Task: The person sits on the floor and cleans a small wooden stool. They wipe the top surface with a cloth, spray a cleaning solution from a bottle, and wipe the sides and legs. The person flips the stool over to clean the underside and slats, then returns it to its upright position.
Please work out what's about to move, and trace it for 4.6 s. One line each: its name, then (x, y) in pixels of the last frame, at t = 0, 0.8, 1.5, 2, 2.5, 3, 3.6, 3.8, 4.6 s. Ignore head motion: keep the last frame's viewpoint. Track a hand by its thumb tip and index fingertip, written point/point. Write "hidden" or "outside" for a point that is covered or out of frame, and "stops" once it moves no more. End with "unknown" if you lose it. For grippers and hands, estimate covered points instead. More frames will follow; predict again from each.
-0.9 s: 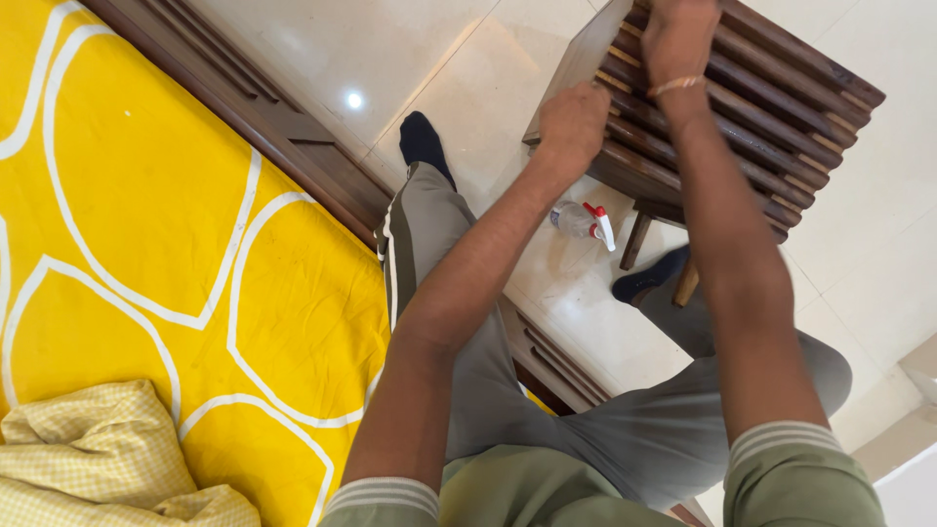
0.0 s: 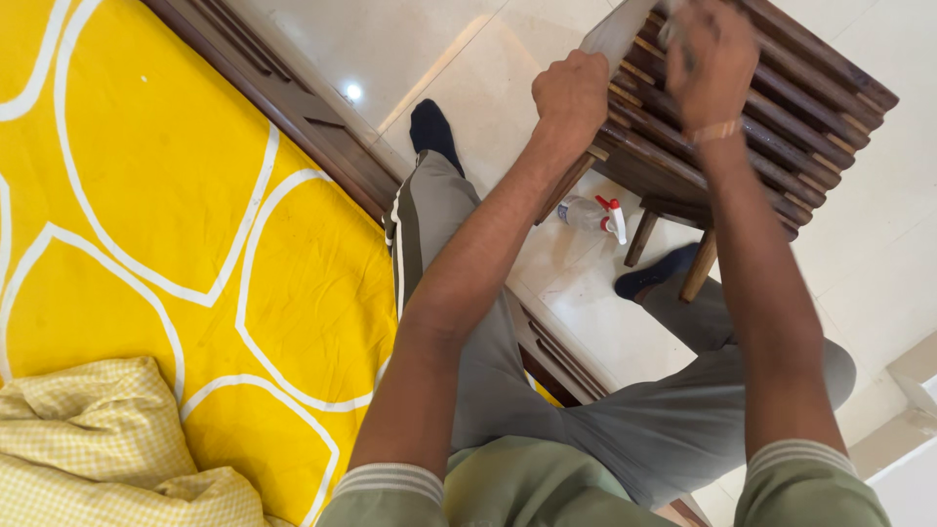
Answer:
small grey cloth: (672, 29) (632, 87) (784, 192) (722, 149) (805, 165) (733, 99) (830, 133) (770, 59) (883, 89)
left hand: (585, 91)/(592, 77) (601, 127)/(607, 101) (599, 123)/(608, 114) (608, 127)/(607, 109) (601, 112)/(611, 105) (606, 116)/(610, 112) (608, 105)/(613, 106) (612, 116)/(620, 110) (605, 114)/(620, 106)
right hand: (679, 51)/(677, 26) (616, 146)/(614, 120) (759, 211)/(764, 191) (708, 187)/(702, 166) (803, 171)/(811, 156) (716, 152)/(720, 110) (834, 150)/(842, 119) (763, 76)/(780, 45) (886, 109)/(890, 77)

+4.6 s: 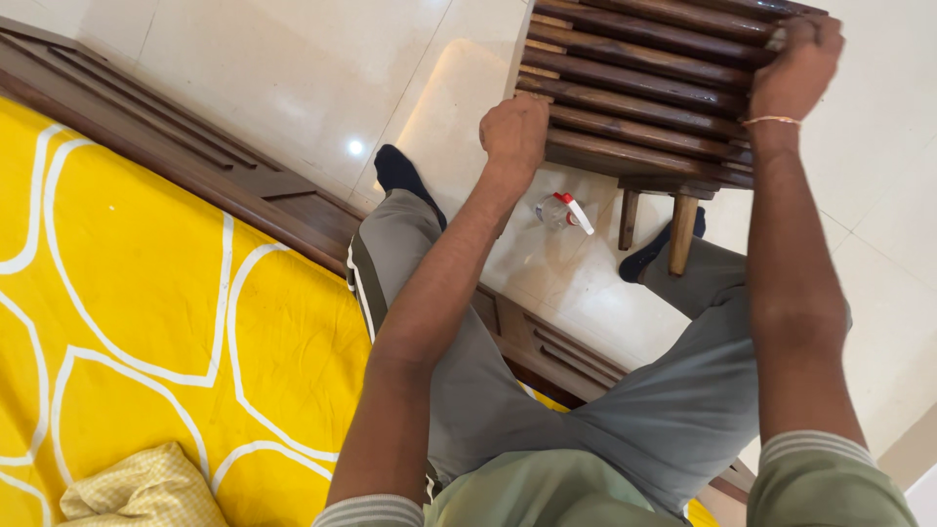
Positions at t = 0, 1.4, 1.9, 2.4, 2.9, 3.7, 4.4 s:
small grey cloth: (777, 38) hidden hidden (771, 135) (662, 144) (274, 268) (229, 337)
left hand: (521, 134)/(532, 123) (518, 128)/(517, 127) (523, 122)/(529, 115) (522, 126)/(530, 119) (591, 148)/(582, 100) (267, 282)/(242, 266) (220, 355)/(204, 348)

